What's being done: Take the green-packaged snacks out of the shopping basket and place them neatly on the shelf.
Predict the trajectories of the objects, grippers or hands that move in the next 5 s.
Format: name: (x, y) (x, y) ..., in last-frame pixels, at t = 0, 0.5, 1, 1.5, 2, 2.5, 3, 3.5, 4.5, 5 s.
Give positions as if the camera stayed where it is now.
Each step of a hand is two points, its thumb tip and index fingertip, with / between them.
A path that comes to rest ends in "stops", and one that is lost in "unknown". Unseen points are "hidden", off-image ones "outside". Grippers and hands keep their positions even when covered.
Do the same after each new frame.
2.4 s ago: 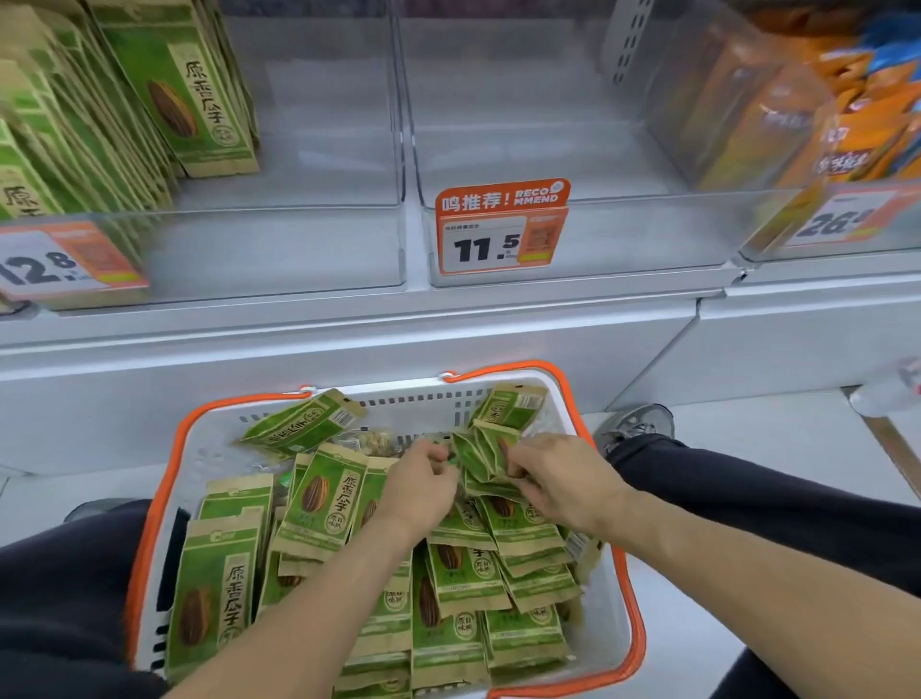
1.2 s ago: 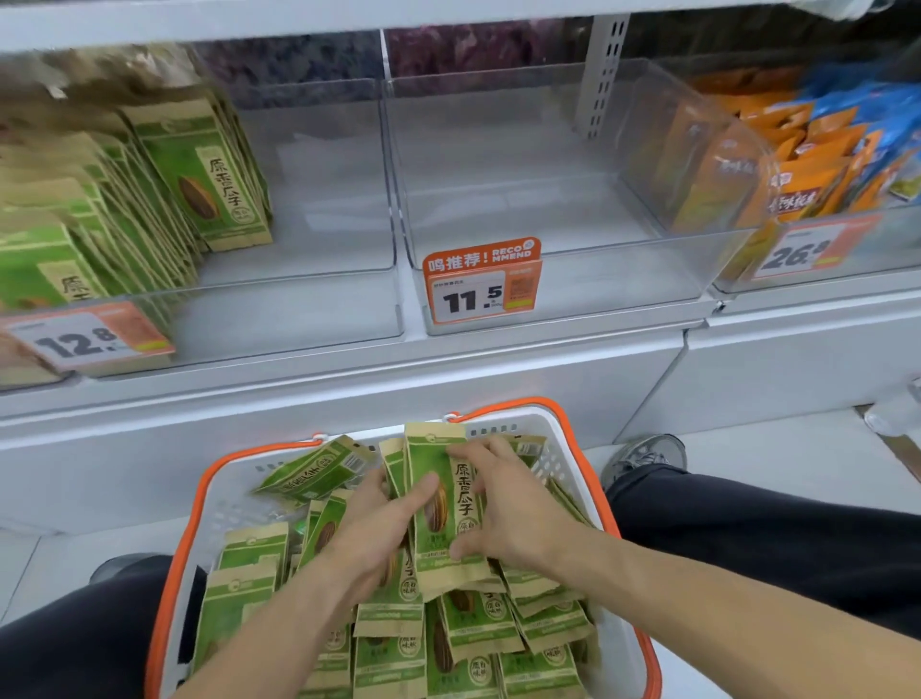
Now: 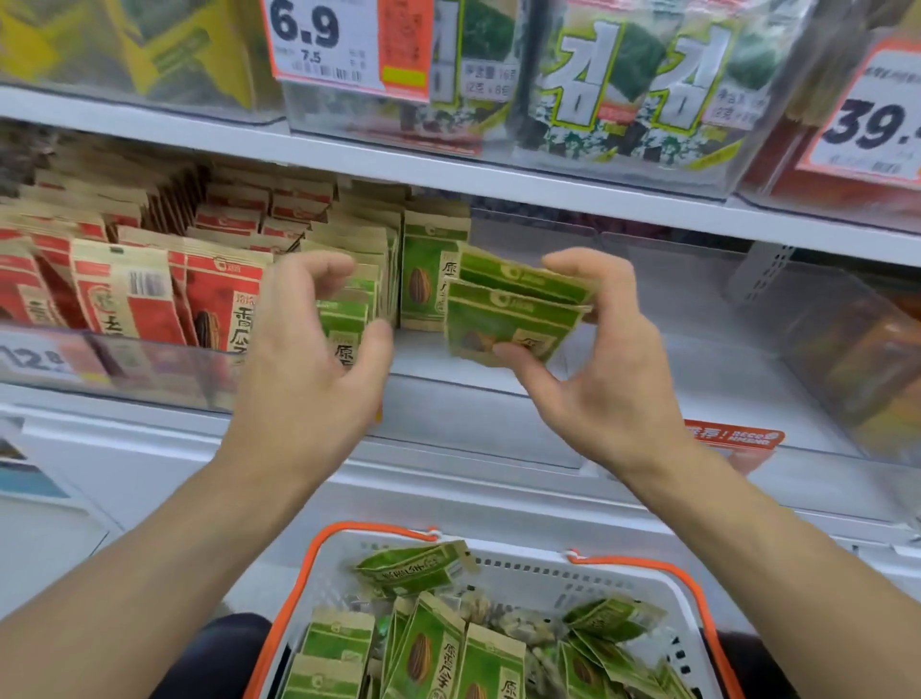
first bunch of green sunflower seed packets: (511, 310) (429, 304) (425, 298) stops
second bunch of green sunflower seed packets: hidden hidden hidden hidden hidden (611, 694) (581, 685) (568, 693) (647, 590) (627, 538)
left hand: (384, 318)/(353, 266) (353, 377)/(356, 291) (365, 371)/(358, 284) (362, 365)/(357, 286) (542, 489)/(562, 499) outside/(593, 698) outside/(544, 662) outside (625, 566)/(630, 581) (590, 595)/(561, 518)
right hand: (497, 350)/(544, 267) (424, 312)/(458, 265) (426, 323)/(461, 282) (452, 298)/(491, 276) (597, 533)/(608, 531) outside/(641, 689) (666, 697)/(637, 680) outside (643, 651)/(690, 584) (664, 592)/(660, 466)

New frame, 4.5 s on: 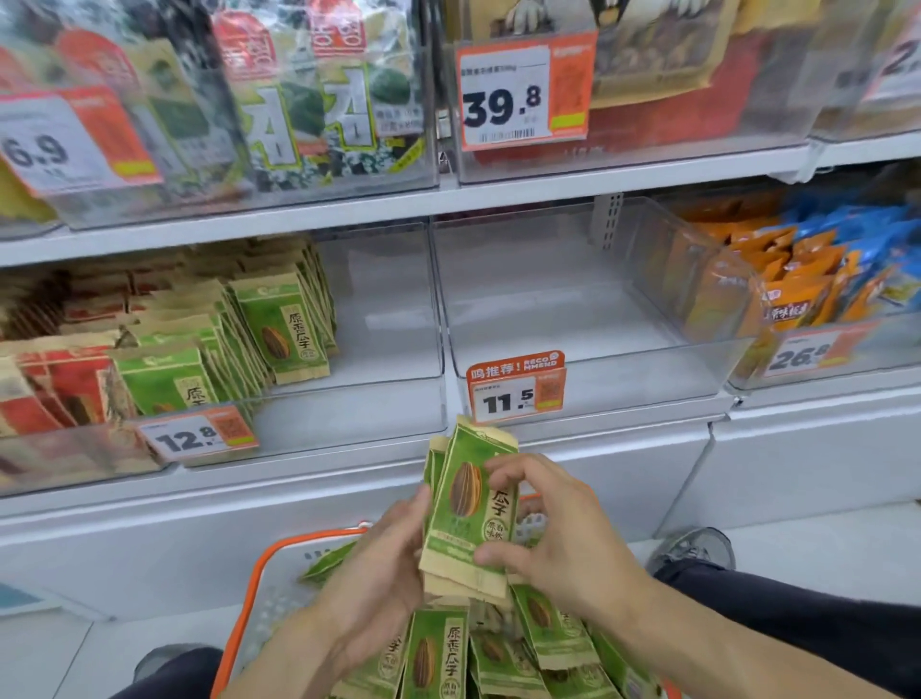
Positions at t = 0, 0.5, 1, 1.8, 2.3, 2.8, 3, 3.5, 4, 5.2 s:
second bunch of green sunflower seed packets: (469, 507) (416, 470) (305, 376) (255, 325) (275, 323) (275, 340) (278, 337) (273, 334) (265, 339) (266, 342)
left hand: (445, 494)/(473, 506) (380, 521)/(376, 471) (277, 369)/(280, 344) (152, 330)/(176, 295) (214, 397)/(173, 326) (211, 394)/(171, 329) (213, 392)/(173, 327) (211, 390)/(171, 328) (205, 392)/(172, 326) (437, 653)/(406, 626)
right hand: (466, 555)/(488, 491) (417, 500)/(447, 407) (284, 402)/(311, 321) (255, 364)/(239, 299) (274, 344)/(282, 295) (270, 362)/(291, 317) (268, 363)/(298, 318) (249, 361)/(296, 331) (254, 325)/(300, 331) (537, 649)/(549, 599)

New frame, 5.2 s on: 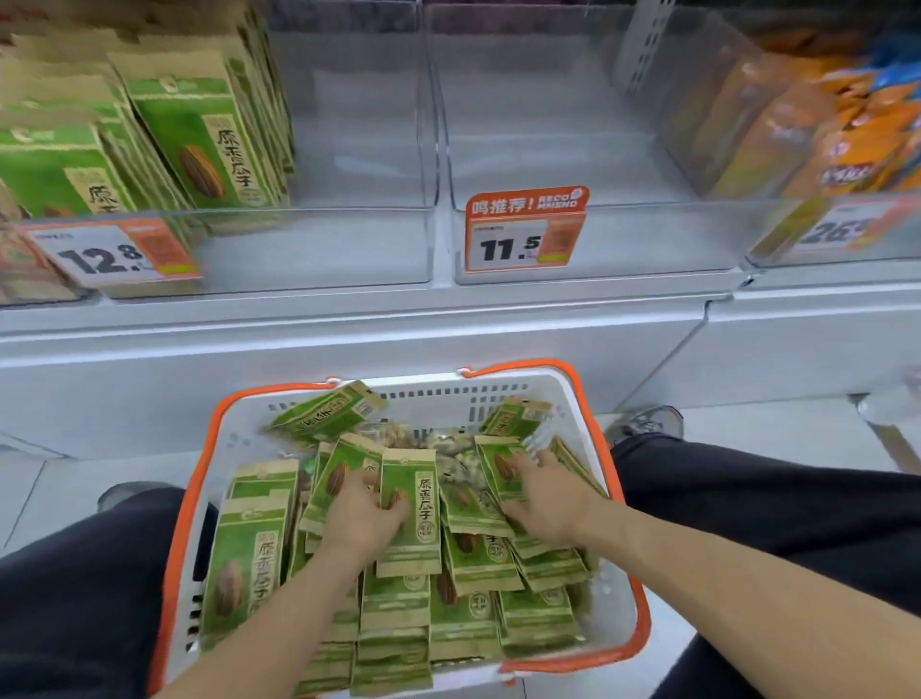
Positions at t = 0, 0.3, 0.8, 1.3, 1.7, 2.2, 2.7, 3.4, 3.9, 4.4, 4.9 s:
third bunch of green sunflower seed packets: (409, 512) (410, 522) (400, 487) (325, 454) (345, 510) (331, 493) (373, 433) (302, 263) (208, 97) (203, 165) (199, 159)
left hand: (407, 499)/(376, 475) (405, 517)/(378, 503) (395, 472)/(399, 471) (319, 440)/(335, 446) (342, 502)/(349, 500) (305, 489)/(315, 493) (332, 418)/(332, 407) (288, 263)/(277, 186) (102, 202)/(21, 88) (139, 240)/(99, 139) (175, 250)/(176, 225)
right hand: (503, 500)/(517, 459) (491, 505)/(509, 473) (456, 559)/(475, 486) (424, 510)/(448, 445) (407, 508)/(419, 508) (390, 472)/(388, 476) (402, 448)/(402, 418) (301, 336)/(302, 229) (207, 153)/(212, 67) (214, 179)/(255, 132) (277, 179)/(264, 153)

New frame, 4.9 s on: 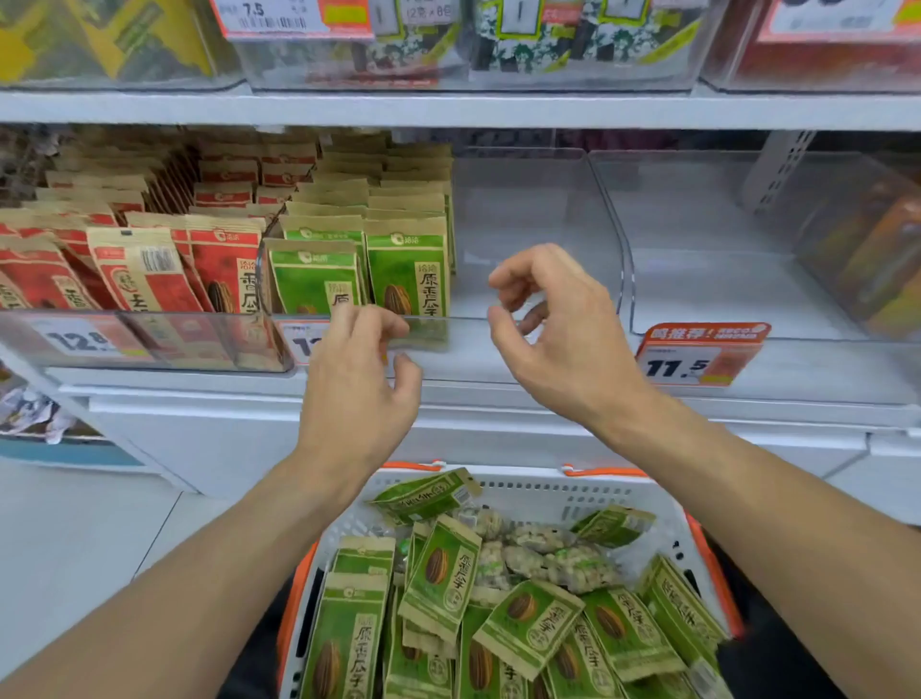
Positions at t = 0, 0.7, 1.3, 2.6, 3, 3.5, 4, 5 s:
fourth bunch of green sunflower seed packets: (442, 576) (448, 582) (470, 622) (538, 456) (533, 410) (516, 284) (431, 244) (424, 278)
left hand: (398, 353)/(402, 333) (447, 592)/(419, 549) (440, 634)/(410, 578) (588, 433)/(557, 402) (551, 365)/(546, 356) (490, 318)/(458, 250) (356, 309)/(351, 241) (374, 306)/(352, 228)
right hand: (499, 307)/(496, 287) (544, 646)/(542, 586) (509, 651)/(528, 567) (545, 427)/(559, 376) (558, 373)/(598, 292) (498, 326)/(532, 250) (425, 272)/(460, 211) (431, 248)/(447, 202)

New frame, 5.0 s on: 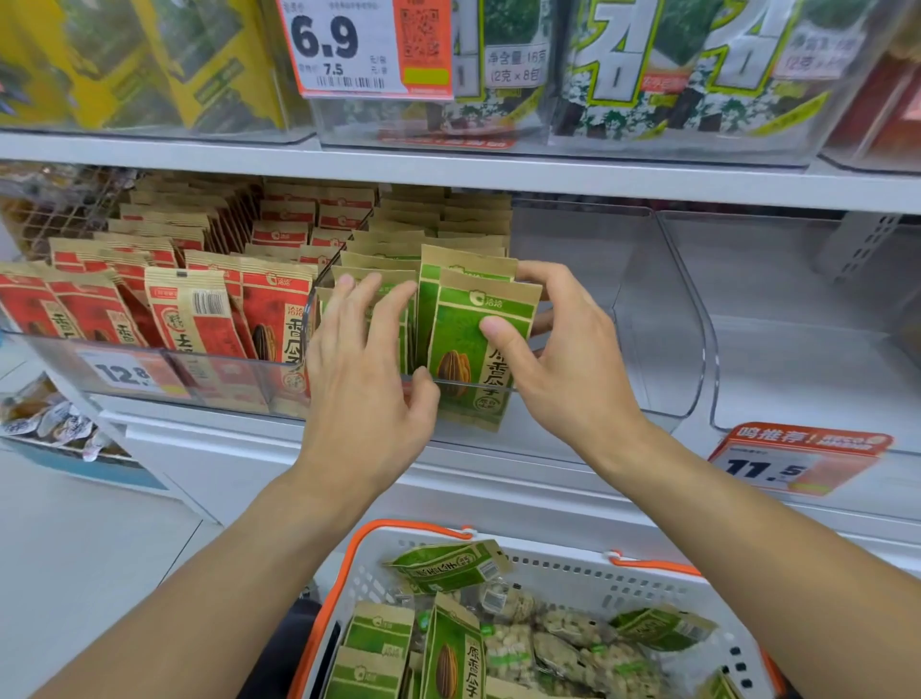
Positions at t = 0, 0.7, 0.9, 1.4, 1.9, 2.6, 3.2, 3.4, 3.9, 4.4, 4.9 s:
fourth bunch of green sunflower seed packets: (478, 343) (479, 370) (479, 372) (472, 372) stops
fifth bunch of green sunflower seed packets: hidden hidden hidden hidden outside outside outside outside outside (630, 649) (634, 603)
left hand: (421, 369)/(406, 285) (459, 319)/(465, 287) (461, 319)/(469, 288) (451, 312)/(465, 302) (461, 379)/(481, 346) outside/(469, 672) outside outside (536, 697)/(517, 656) (592, 662)/(598, 621) (663, 565)/(636, 531)
right hand: (489, 313)/(510, 264) (477, 334)/(500, 329) (474, 347)/(500, 336) (474, 358)/(496, 352) (557, 375)/(567, 371) outside outside outside outside/(687, 660) outside/(669, 606) (645, 659)/(656, 543)

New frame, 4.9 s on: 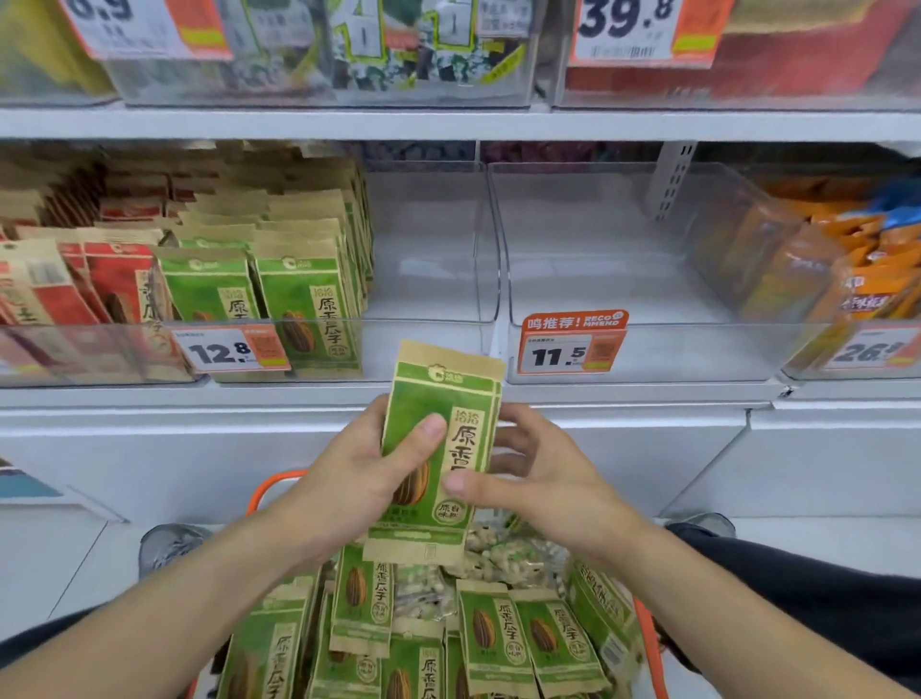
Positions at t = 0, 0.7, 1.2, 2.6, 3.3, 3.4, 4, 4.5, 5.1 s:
fifth bunch of green sunflower seed packets: (436, 450) (408, 229) (398, 210) (389, 211) stops
sixth bunch of green sunflower seed packets: (364, 598) (364, 598) (364, 598) (364, 598) (364, 598) (364, 598) (410, 629) (429, 589) (453, 425)
left hand: (446, 413)/(445, 404) (335, 310)/(312, 230) (317, 313)/(304, 237) (313, 304)/(307, 237) (389, 560)/(388, 538) (378, 620)/(370, 584) (371, 613)/(339, 576) (386, 600)/(379, 584) (433, 436)/(432, 384)
right hand: (445, 487)/(467, 414) (406, 274)/(430, 216) (394, 222)/(422, 198) (416, 203)/(430, 195) (466, 522)/(469, 516) (486, 577)/(492, 568) (455, 697)/(473, 596) (460, 607)/(471, 580) (507, 463)/(492, 397)

